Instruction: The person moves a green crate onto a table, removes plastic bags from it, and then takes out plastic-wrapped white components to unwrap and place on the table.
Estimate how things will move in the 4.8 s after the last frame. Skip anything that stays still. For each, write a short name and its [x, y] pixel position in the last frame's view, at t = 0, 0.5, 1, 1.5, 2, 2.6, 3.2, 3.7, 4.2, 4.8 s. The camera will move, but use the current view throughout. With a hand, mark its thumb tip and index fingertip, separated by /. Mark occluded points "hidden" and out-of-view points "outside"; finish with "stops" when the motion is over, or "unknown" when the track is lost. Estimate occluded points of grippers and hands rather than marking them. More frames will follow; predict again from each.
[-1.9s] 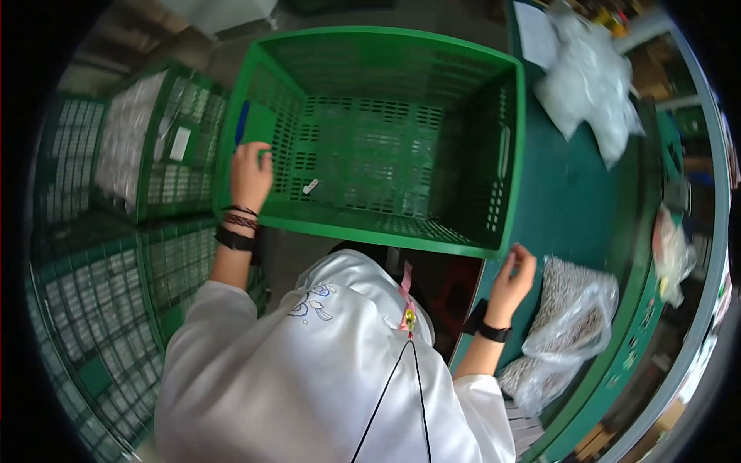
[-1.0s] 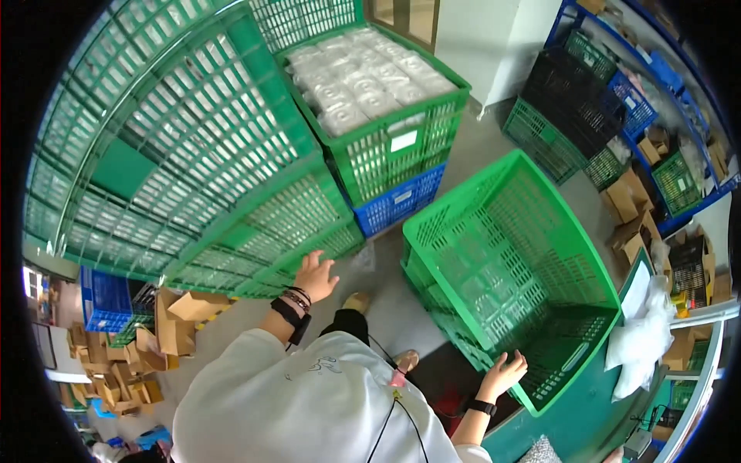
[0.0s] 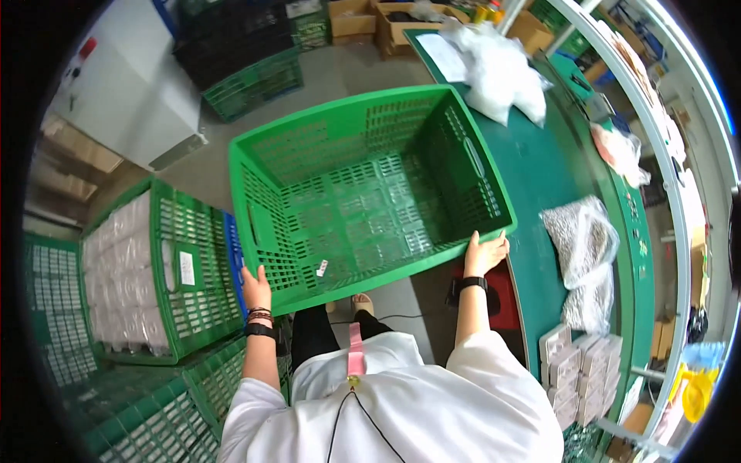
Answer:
empty green crate: [368, 197] [370, 214] [381, 301] [487, 298] [532, 262] [519, 255] [512, 213] [522, 208] [498, 225] [288, 207]
left hand: [263, 265]/[248, 264] [275, 279]/[260, 277] [268, 309]/[255, 302] [285, 316]/[266, 309] [316, 344]/[281, 366] [350, 330]/[330, 324] [289, 215]/[251, 219] [401, 191]/[384, 174] [395, 172]/[386, 169] [113, 444]/[96, 421]
right hand: [476, 233]/[502, 230] [490, 246]/[507, 250] [502, 310]/[508, 308] [523, 318]/[518, 321] [560, 274]/[569, 266] [555, 281]/[552, 276] [561, 260]/[564, 256] [551, 303]/[565, 306] [575, 292]/[574, 292] [573, 175]/[566, 170]

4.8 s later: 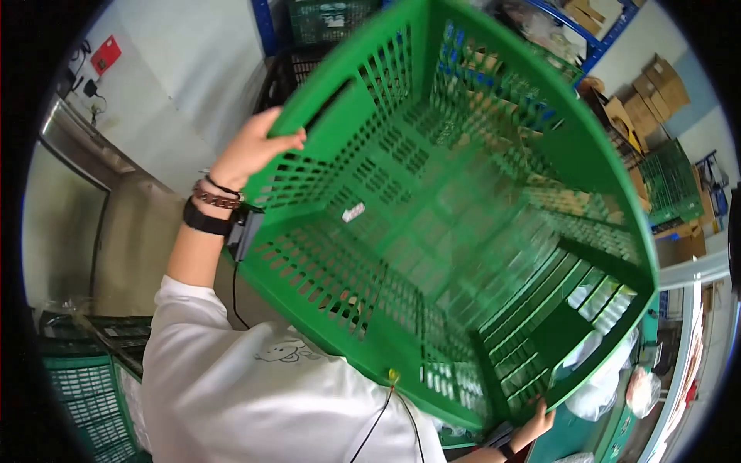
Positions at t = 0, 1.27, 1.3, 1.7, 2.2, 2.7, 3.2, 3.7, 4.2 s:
empty green crate: [446, 220] [514, 314] [510, 312] [521, 311] [559, 331] [578, 323] stops
green crate of plastic bags: hidden hidden hidden hidden hidden outside outside [418, 462] [423, 452]
left hand: [302, 136]/[305, 123] [451, 462]/outside [449, 453]/[472, 462] [450, 427]/[463, 443] [538, 450]/[549, 449] outside [421, 445]/[422, 441] [421, 442]/[421, 437] [416, 427]/[416, 421]
right hand: [546, 402]/[548, 397] [584, 440]/[591, 429] [583, 441]/[589, 431] [599, 434]/[603, 424] [547, 431]/[548, 430] [398, 447]/[397, 447] [408, 446]/[407, 450] [425, 428]/[426, 430] [423, 413]/[421, 416]

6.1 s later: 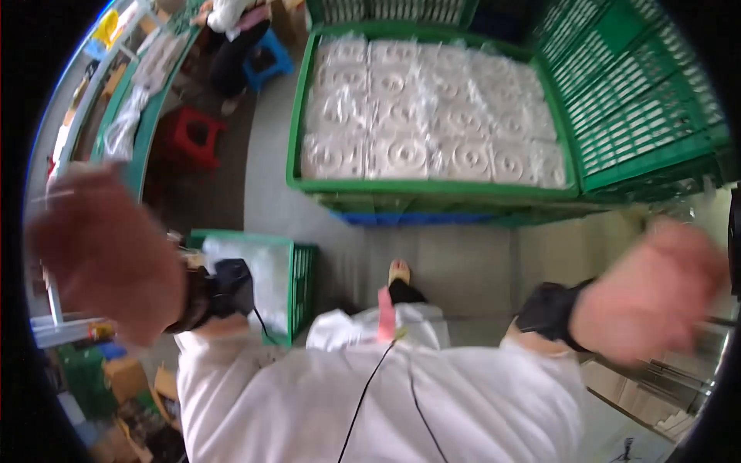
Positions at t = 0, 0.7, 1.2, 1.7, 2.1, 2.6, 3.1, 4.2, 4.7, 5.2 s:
strip of clear tape: hidden hidden [320, 191] [270, 211] [247, 182] [234, 167] [226, 26] [241, 60] [237, 96] [225, 64]

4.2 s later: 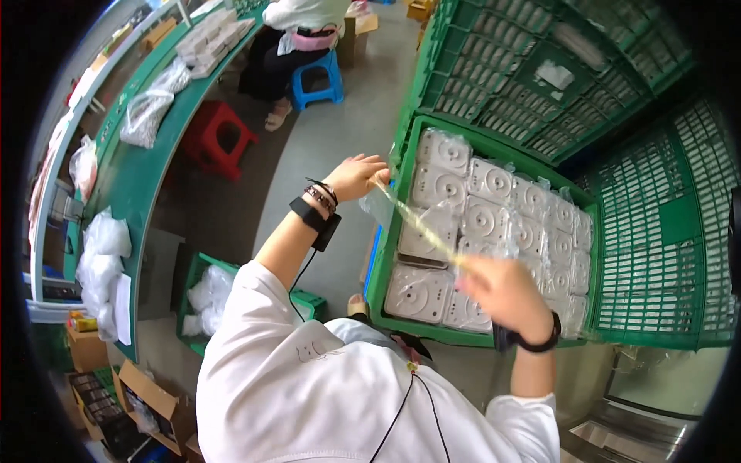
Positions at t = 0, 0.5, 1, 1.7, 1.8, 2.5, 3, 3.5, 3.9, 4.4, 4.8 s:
strip of clear tape: [417, 222] [367, 216] [350, 162] [539, 169] [565, 207] [587, 210] [607, 97] [537, 133] [508, 116] [528, 154] [528, 154]
green crate of wrapped white components: [486, 231] [486, 231] [486, 231] [486, 231] [486, 231] [486, 231] [486, 231] [486, 231] [486, 231] [486, 231] [497, 248]
left hand: [388, 176]/[386, 170] [343, 176]/[357, 176] [354, 123]/[346, 117] outside [502, 12]/[505, 10] outside [617, 107]/[612, 84] [538, 138]/[545, 116] [534, 163]/[546, 144] [391, 239]/[387, 224] [414, 223]/[405, 212]
right hand: [460, 279]/[460, 266] [375, 209]/[383, 207] [374, 214]/[372, 192] [607, 310]/[610, 312] [612, 345]/[612, 349] [664, 356]/[669, 353] [641, 199]/[646, 185] [604, 173]/[600, 164] [590, 174]/[587, 166] [616, 257]/[618, 250] [599, 327]/[594, 331]

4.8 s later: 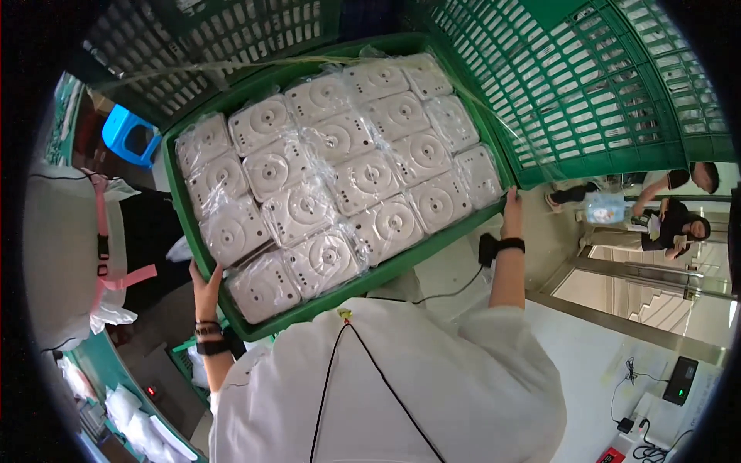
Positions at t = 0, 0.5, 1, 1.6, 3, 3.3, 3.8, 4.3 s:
green crate of wrapped white components: [338, 179] [325, 194] [321, 191] [333, 184] [352, 236] [354, 228] [357, 228] [368, 218]
left hand: [214, 265]/[208, 256] [194, 276]/[205, 268] [190, 276]/[198, 262] [186, 333]/[177, 323] [353, 354]/[348, 389] [332, 360]/[323, 385] [370, 347]/[355, 349] [411, 317]/[399, 323]
right hand: [510, 189]/[508, 193] [521, 200]/[509, 194] [523, 197]/[509, 189] [484, 132]/[488, 121] [490, 157]/[476, 150] [484, 150]/[472, 151] [475, 148]/[464, 153] [467, 154]/[468, 156]

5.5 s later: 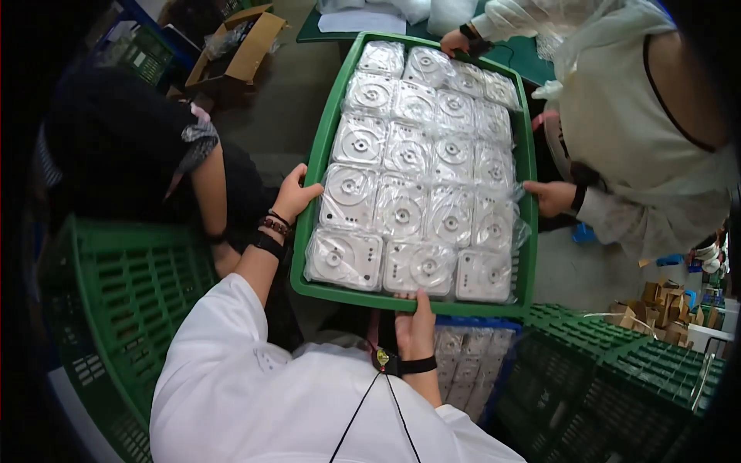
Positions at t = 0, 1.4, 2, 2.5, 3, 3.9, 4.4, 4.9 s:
green crate of plastic bags: [336, 80] [336, 80] [336, 80] [336, 80] [336, 80] [336, 80] [336, 80] [336, 203]
green crate of wrapped white components: [419, 174] [431, 194] [425, 206] [430, 209] [417, 199] [433, 214] [426, 204] [447, 197]
left hand: [319, 187]/[314, 178] [322, 258]/[307, 260] [322, 256]/[308, 257] [321, 260]/[308, 259] [325, 281]/[315, 276] [330, 286]/[320, 282] [326, 270]/[312, 264] [307, 238]/[299, 236]
right hand: [420, 289]/[416, 293] [521, 309]/[522, 311] [523, 308]/[528, 306] [520, 305]/[523, 298] [519, 290]/[534, 265] [535, 161]/[545, 171] [529, 203]/[541, 195] [543, 226]/[548, 224]

